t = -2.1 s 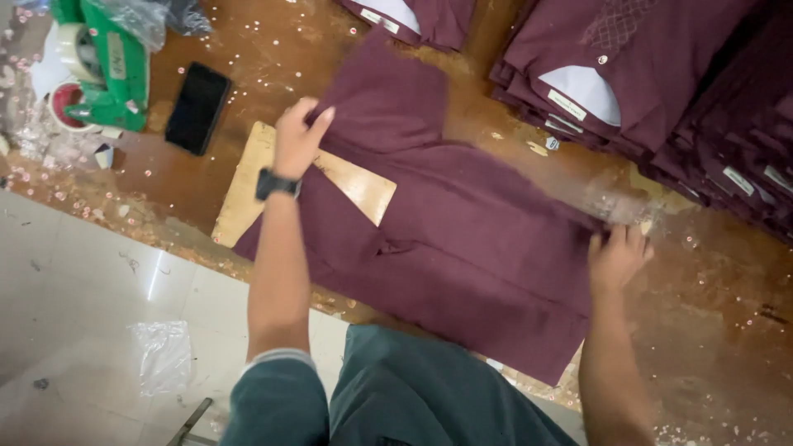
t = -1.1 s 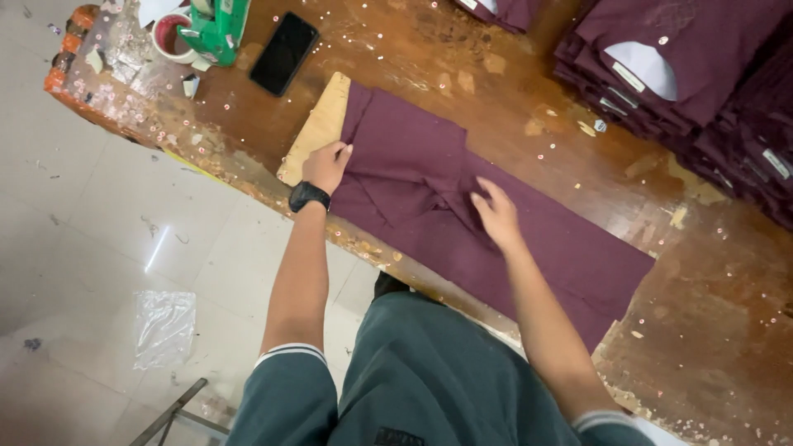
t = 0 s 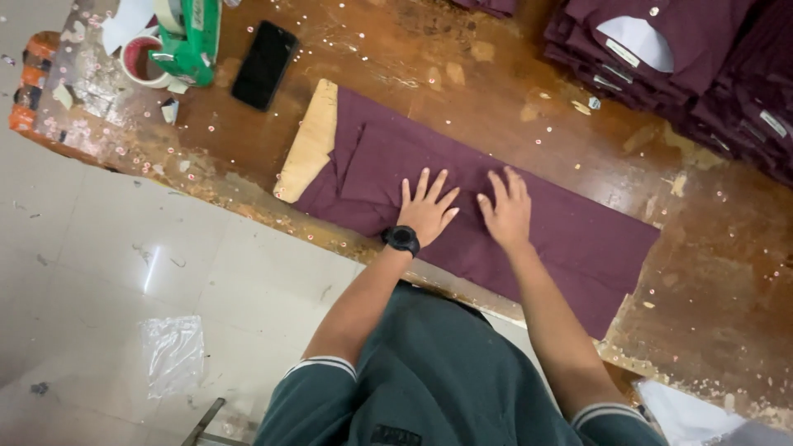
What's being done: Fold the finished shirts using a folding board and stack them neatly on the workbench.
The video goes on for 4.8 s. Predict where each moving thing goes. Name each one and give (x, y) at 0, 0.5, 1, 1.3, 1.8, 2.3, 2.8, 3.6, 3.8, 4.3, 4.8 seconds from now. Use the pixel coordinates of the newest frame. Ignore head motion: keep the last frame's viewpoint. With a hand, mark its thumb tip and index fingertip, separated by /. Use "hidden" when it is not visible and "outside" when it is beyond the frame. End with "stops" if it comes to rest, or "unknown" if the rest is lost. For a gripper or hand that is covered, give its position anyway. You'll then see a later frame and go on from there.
maroon shirt: (477, 211) (479, 213) (478, 220) (491, 235) (481, 232) (476, 228) (432, 221) (449, 225) (451, 224) (416, 202) (357, 174)
left hand: (456, 211)/(458, 190) (488, 218)/(484, 191) (608, 282)/(616, 273) (595, 312)/(600, 300) (592, 344)/(609, 320) (602, 325)/(615, 308) (472, 266)/(464, 264) (485, 301)/(477, 283) (489, 312)/(490, 286) (466, 269)/(463, 271) (325, 213)/(333, 214)
right hand: (483, 197)/(492, 174) (660, 279)/(675, 280) (655, 274)/(668, 261) (624, 279)/(634, 260) (628, 257)/(640, 242) (620, 234)/(623, 216) (524, 227)/(518, 207) (559, 278)/(544, 261) (558, 274)/(541, 261) (495, 220)/(491, 217) (300, 155)/(291, 148)

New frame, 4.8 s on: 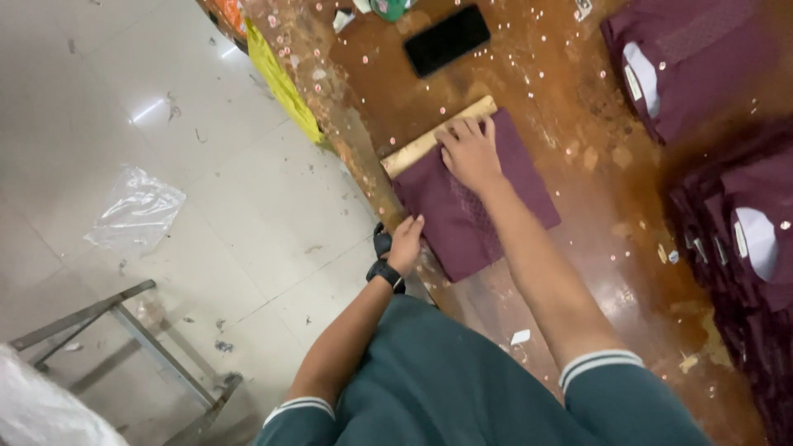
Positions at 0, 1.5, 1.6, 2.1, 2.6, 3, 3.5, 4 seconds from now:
maroon shirt: (477, 198) (477, 207) (478, 206) (478, 205) (480, 210) stops
wooden folding board: (428, 142) (498, 335) (509, 344) (509, 344) (509, 344) (509, 344) (509, 344) (531, 336)
left hand: (425, 211)/(421, 212) (430, 276)/(423, 265) (431, 271)/(422, 264) (434, 277)/(423, 267) (437, 285)/(429, 278) (436, 278)/(429, 276) (432, 268)/(422, 261) (440, 270)/(432, 268)
right hand: (444, 151)/(440, 138) (539, 263)/(543, 251) (537, 258)/(543, 247) (543, 258)/(547, 253) (543, 259)/(544, 252) (543, 259)/(545, 254) (511, 306)/(501, 303) (537, 358)/(534, 359)

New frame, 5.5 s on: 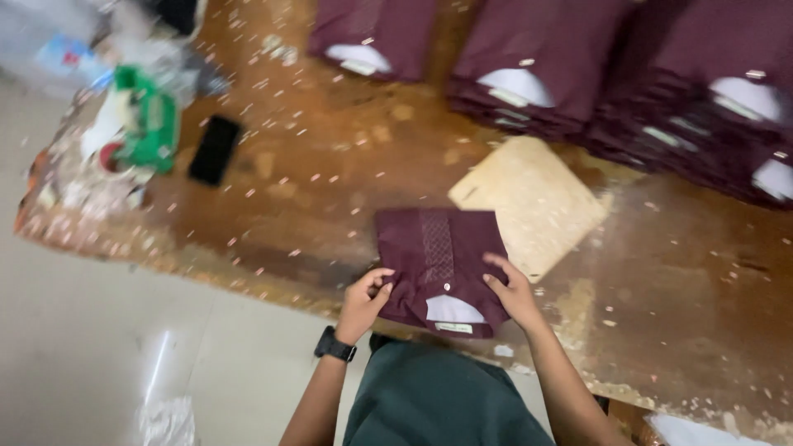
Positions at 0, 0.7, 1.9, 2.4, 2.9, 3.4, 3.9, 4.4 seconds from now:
maroon shirt: (442, 266) outside (756, 33) (748, 29) hidden hidden hidden hidden
right hand: (487, 274)/(490, 250) outside outside (625, 260)/(624, 255) (461, 324)/(452, 315) (358, 413)/(356, 394) outside outside

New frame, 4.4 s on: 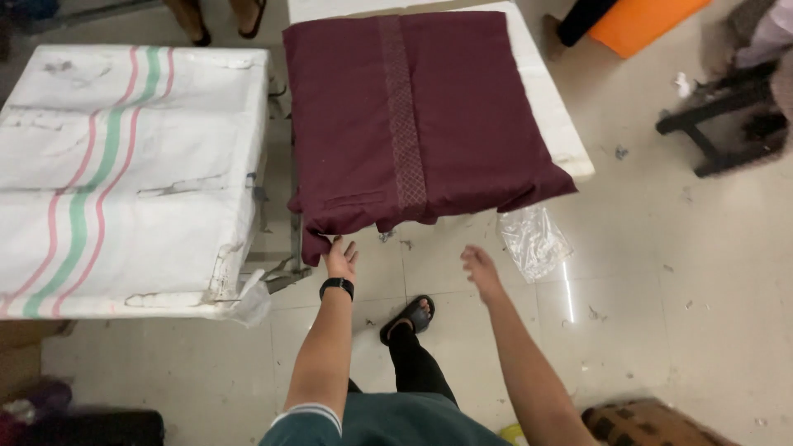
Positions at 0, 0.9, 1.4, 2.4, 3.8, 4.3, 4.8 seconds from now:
maroon shirt: (415, 118) (414, 138) (425, 181) outside outside outside outside
left hand: (341, 237)/(330, 240) (320, 258)/(308, 252) (312, 234)/(292, 227) (504, 339)/(515, 347) outside outside outside
right hand: (467, 252)/(468, 250) (512, 233)/(506, 221) (590, 273)/(595, 263) outside outside outside outside

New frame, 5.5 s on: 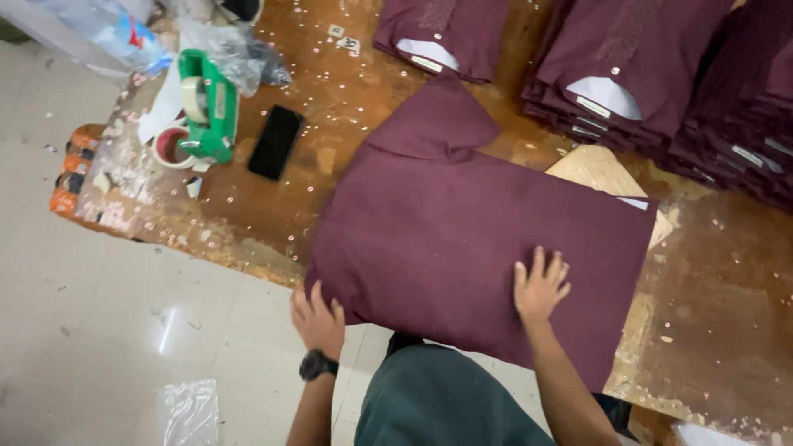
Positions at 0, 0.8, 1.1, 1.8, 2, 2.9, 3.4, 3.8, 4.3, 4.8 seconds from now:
wooden folding board: (601, 173) (601, 173) (601, 173) (601, 173) (601, 173) (657, 231) (746, 303) (595, 282) (422, 258) (455, 261)
maroon shirt: (477, 242) (514, 249) (513, 250) (514, 238) (518, 240) (525, 248) (525, 257) (513, 253) (513, 253) (504, 248)
left hand: (333, 302)/(317, 281) (381, 199)/(368, 195) (357, 182)/(344, 177) (414, 212)/(397, 191) (414, 211)/(395, 191) (577, 265)/(571, 236) (583, 268)/(576, 240) (558, 261)/(558, 238) (355, 278)/(350, 261) (337, 242)/(333, 243)
right hand: (520, 266)/(539, 250) (554, 272)/(577, 260) (551, 274)/(574, 258) (545, 293)/(556, 270) (617, 294)/(642, 276) (670, 233)/(672, 230) outside unknown

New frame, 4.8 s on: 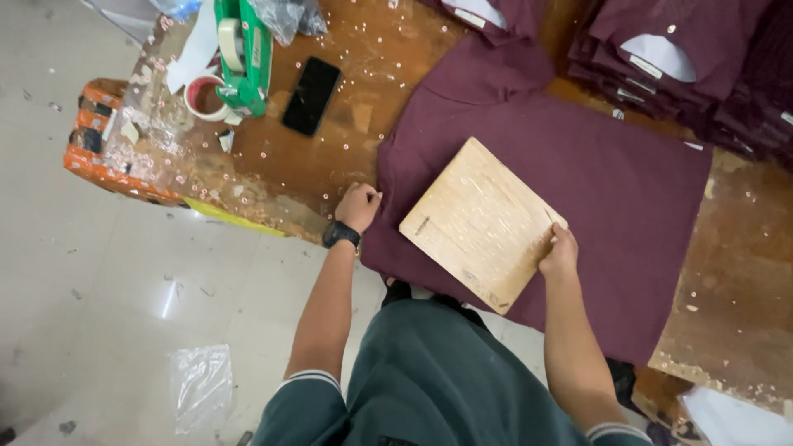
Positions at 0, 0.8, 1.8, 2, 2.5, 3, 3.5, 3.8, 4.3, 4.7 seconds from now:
wooden folding board: (483, 224) (482, 225) (419, 189) (418, 168) stops
maroon shirt: (545, 204) (539, 198) (536, 205) (536, 205) (536, 219) (555, 229) (564, 190) (559, 191) (559, 180) (554, 183)
left hand: (381, 192)/(374, 195) (367, 197)/(358, 173) (362, 201)/(347, 181) (343, 212)/(327, 205) (388, 289)/(379, 272) (408, 249)/(396, 229) (442, 198)/(438, 182) (492, 248)/(498, 225) (496, 237)/(500, 214) (491, 160)/(486, 146)
right hand: (555, 224)/(556, 224) (556, 233)/(557, 232) (541, 293)/(556, 284) (598, 360)/(611, 363) (589, 349)/(567, 325) (674, 350)/(674, 344) (578, 282)/(595, 273) (497, 272)/(508, 248) (646, 268)/(662, 253) (671, 182)/(687, 169)

